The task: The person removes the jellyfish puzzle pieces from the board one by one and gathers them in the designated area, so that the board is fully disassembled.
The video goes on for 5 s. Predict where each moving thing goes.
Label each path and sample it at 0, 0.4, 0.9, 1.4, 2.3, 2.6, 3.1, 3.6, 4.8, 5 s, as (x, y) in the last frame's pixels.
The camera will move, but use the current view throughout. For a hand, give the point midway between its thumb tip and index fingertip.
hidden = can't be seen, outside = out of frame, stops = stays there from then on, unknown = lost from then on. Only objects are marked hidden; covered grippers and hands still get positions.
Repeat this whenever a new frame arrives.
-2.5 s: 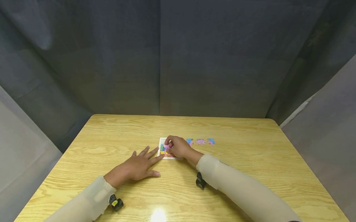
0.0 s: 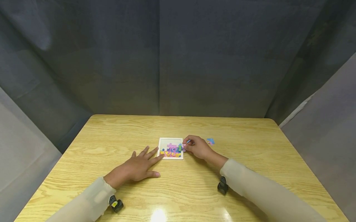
green and pink puzzle piece: (182, 147) (188, 149) (190, 150) (190, 151) (189, 152) hidden hidden hidden hidden hidden
right hand: (188, 145) (194, 146) (197, 148) (196, 148) (192, 145) (186, 145) (179, 146) stops

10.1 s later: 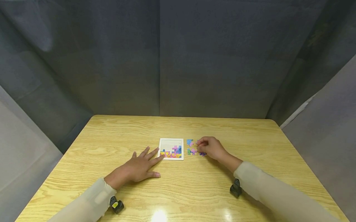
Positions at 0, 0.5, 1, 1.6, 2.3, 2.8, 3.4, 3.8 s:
right hand: (202, 146) (192, 147) (185, 149) stops

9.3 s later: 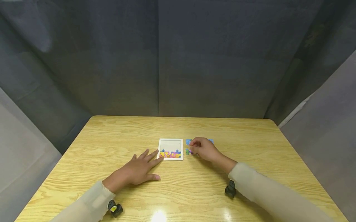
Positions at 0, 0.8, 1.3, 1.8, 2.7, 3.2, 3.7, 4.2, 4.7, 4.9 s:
yellow corner puzzle piece: (163, 154) (163, 154) (163, 154) (163, 154) (163, 152) (164, 151) (164, 151) (170, 149) (183, 155) (186, 157)

